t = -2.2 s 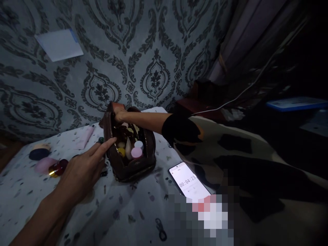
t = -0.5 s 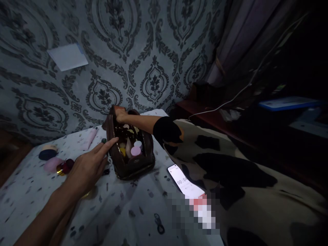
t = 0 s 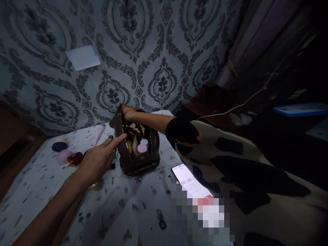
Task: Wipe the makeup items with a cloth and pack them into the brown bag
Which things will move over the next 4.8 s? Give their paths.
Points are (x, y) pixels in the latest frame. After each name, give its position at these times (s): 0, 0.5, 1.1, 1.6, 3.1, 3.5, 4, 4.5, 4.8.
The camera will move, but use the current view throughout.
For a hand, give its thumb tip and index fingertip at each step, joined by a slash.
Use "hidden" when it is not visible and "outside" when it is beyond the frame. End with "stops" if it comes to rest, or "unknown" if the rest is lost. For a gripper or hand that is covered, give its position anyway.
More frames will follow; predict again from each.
beige cosmetic tube: hidden (54, 228) (54, 228) (54, 228) (96, 213) (98, 244) (105, 218) (100, 210) (108, 190)
small white cloth: hidden hidden hidden hidden (80, 207) (62, 217) (75, 216) (88, 216) (96, 216)
left hand: (112, 151)/(124, 134) (56, 159)/(59, 157) (60, 185)/(64, 177) (61, 209)/(66, 189) (87, 224)/(84, 193) (84, 204)/(85, 205) (91, 189)/(105, 193) (90, 195)/(103, 196) (109, 213)/(118, 207)
right hand: (121, 114)/(124, 116) (122, 112)/(119, 110) (74, 223)/(77, 217) (80, 234)/(81, 232) outside/(85, 208) outside/(90, 244) outside/(99, 223) (107, 242)/(104, 234) (106, 239)/(103, 235)

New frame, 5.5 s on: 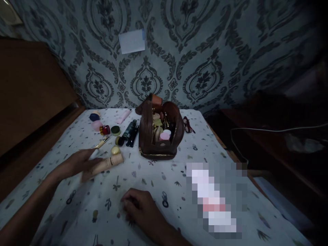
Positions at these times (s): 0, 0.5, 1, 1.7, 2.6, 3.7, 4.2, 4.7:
dark green bottle: (129, 131) (131, 129) (125, 130) (131, 206) (125, 188) (103, 205) (106, 191) (108, 190)
small white cloth: (93, 155) (108, 139) (121, 125) hidden (116, 172) (95, 175) (96, 177) hidden
left hand: (103, 158)/(97, 161) (132, 130)/(129, 128) (130, 130)/(127, 125) (136, 175)/(134, 151) (111, 155)/(127, 159) (93, 171)/(119, 175) (93, 158)/(112, 162) unknown
right hand: (126, 203)/(121, 206) (127, 202)/(123, 204) (134, 181)/(129, 175) unknown

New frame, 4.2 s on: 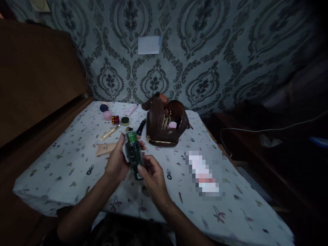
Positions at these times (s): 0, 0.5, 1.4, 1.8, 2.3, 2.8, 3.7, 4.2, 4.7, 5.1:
dark green bottle: (135, 156) (136, 156) (137, 170) (146, 159) (132, 157) (120, 152) (122, 152) (120, 146) (124, 152) (121, 147)
small white cloth: (125, 147) hidden hidden (135, 165) (117, 150) (111, 137) (114, 141) (124, 153) (115, 141) (123, 151)
right hand: (138, 164)/(139, 160) (136, 165)/(138, 163) (144, 151)/(146, 151) (153, 145)/(155, 146) (141, 157)/(143, 154) (126, 156)/(126, 160) stops

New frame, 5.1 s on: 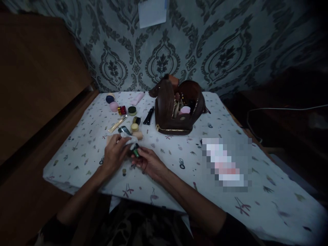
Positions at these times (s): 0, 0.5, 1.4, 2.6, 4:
dark green bottle: (128, 139) (129, 137) (129, 136) (136, 139) (140, 140)
small white cloth: (131, 142) (130, 143) (133, 146) (125, 129) (132, 130)
left hand: (129, 144)/(131, 139) (128, 144)/(130, 139) (132, 151)/(135, 145) (126, 128)/(128, 123) (132, 132)/(134, 126)
right hand: (136, 148)/(135, 151) (135, 152)/(136, 147) (137, 150)/(136, 146) (139, 148)/(140, 145) (142, 145)/(142, 143)

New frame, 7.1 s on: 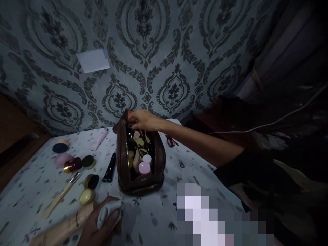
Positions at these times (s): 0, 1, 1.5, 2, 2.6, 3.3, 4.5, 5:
pink tube with silver cap: (100, 139) (100, 139) (102, 136) (100, 161) (94, 245) outside outside outside
small white cloth: hidden (69, 228) hidden hidden outside outside outside outside
right hand: (134, 128)/(130, 125) (164, 210)/(161, 204) unknown

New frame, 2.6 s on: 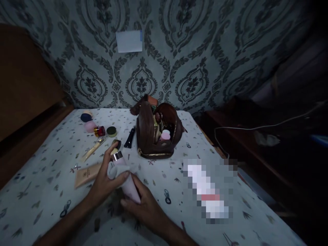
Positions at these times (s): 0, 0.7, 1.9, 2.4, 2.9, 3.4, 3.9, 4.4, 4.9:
pink tube with silver cap: (127, 178) (129, 198) (125, 205) (123, 185) (124, 179) (130, 178) (129, 166) (133, 197) (134, 196)
small white cloth: (118, 172) (100, 185) (106, 178) (105, 177) (112, 181) (121, 186) (129, 190) (128, 200) (121, 234)
left hand: (128, 168)/(119, 146) (111, 163)/(115, 174) (111, 163)/(115, 174) (113, 158)/(112, 165) unknown
right hand: (120, 200)/(121, 169) (128, 205)/(120, 200) (126, 204)/(118, 202) (129, 207)/(128, 188) (129, 206)/(130, 183) (139, 190)/(129, 192) (136, 197)/(130, 207) (139, 190)/(141, 180) (145, 190)/(140, 166)

